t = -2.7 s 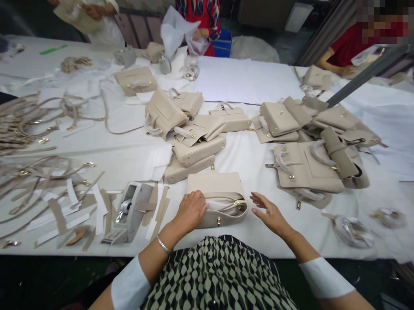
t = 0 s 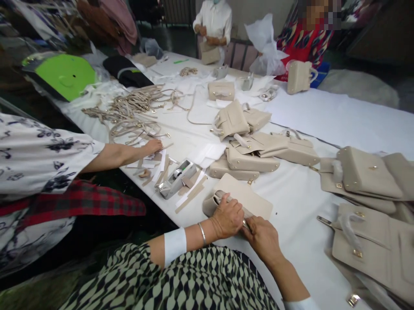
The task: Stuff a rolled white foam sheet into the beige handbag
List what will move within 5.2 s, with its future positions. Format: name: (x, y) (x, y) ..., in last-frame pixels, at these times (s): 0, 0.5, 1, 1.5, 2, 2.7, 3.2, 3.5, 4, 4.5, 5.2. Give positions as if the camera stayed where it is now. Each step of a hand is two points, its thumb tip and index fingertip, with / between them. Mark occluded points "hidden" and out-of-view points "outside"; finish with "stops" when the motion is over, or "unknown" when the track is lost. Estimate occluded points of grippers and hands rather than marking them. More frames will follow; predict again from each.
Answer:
beige handbag: (237, 203) (244, 209) (246, 208) (244, 204) (246, 201) (244, 204) (243, 203) (244, 203) (243, 202) (245, 204) (244, 210)
left hand: (244, 218)/(241, 216) (231, 202)/(230, 201) (223, 206)/(222, 203) (213, 205)/(219, 204) (218, 203)/(222, 203) (221, 202)/(222, 202) (220, 205)/(220, 203) (226, 211)/(227, 204) (235, 211)/(232, 206) (229, 200)/(227, 200) (227, 194)/(227, 193)
right hand: (244, 226)/(248, 228) (245, 229)/(245, 230) (259, 237)/(250, 229) (228, 212)/(228, 211) (224, 204)/(227, 205) (224, 204)/(225, 203) (234, 215)/(230, 207) (232, 208)/(231, 207) (235, 209)/(231, 205) (233, 212)/(234, 210) (247, 251)/(255, 221)

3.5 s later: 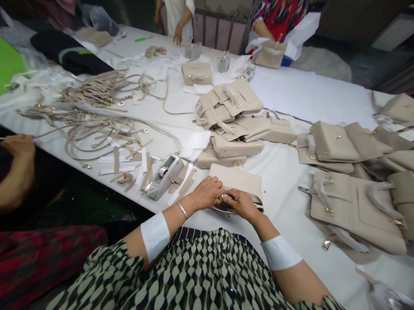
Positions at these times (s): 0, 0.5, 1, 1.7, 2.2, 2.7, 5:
beige handbag: (235, 189) (234, 189) (236, 190) (236, 196) (276, 180) (391, 126) hidden
beige handbag: (237, 147) (237, 147) (237, 147) (237, 147) (237, 147) (237, 147) (255, 192)
left hand: (219, 201)/(220, 194) (227, 200)/(224, 195) (221, 190)/(219, 190) (218, 185)/(218, 183) (205, 179)/(202, 175) (212, 181)/(213, 174) unknown
right hand: (224, 197)/(223, 196) (227, 197)/(223, 194) (226, 201)/(227, 198) (244, 234)/(247, 205) (316, 199)/(317, 194) (298, 149)/(299, 143) (276, 195)/(272, 193)

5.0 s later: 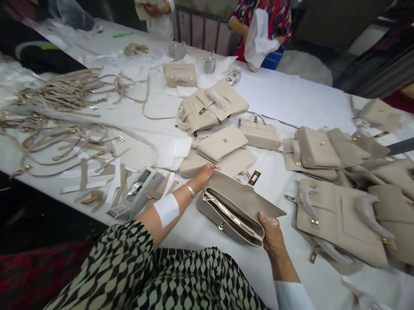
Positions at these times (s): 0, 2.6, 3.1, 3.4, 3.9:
beige handbag: (238, 209) (217, 206) (221, 206) (223, 212) (220, 212)
right hand: (259, 213)/(256, 209) (205, 213)/(209, 208) (204, 217)/(208, 219) stops

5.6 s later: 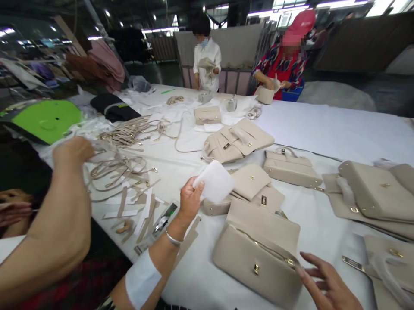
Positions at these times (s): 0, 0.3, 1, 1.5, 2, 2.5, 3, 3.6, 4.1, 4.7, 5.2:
beige handbag: (257, 254) (257, 254) (257, 254) (257, 254) (257, 254) (263, 243) (257, 253) (254, 270) (262, 291) (266, 300) (266, 292)
white foam sheet: (214, 182) (244, 241) outside outside (274, 304) (299, 244) (292, 251) (308, 297) (288, 309) outside (251, 307)
left hand: (203, 182)/(204, 178) (217, 226)/(221, 212) outside outside/(252, 302) (256, 302)/(258, 285) (271, 256)/(268, 226) (243, 253)/(249, 249) (243, 291)/(246, 290) (232, 303)/(238, 303) (232, 308)/outside outside

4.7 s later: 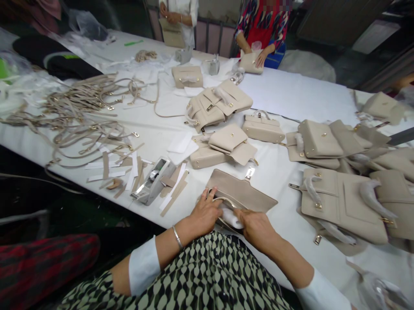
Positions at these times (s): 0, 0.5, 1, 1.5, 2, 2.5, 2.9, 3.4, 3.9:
white foam sheet: (232, 217) (228, 212) (227, 212) (224, 211) (222, 211) (226, 213) (228, 215) (225, 211) (228, 209)
right hand: (246, 221)/(237, 217) (234, 215)/(229, 209) (232, 216)/(229, 207) (235, 220)/(234, 219) (229, 216)/(228, 217) (230, 222)/(227, 220) (235, 226)/(233, 227) (223, 218)/(228, 224) (222, 212)/(229, 218)

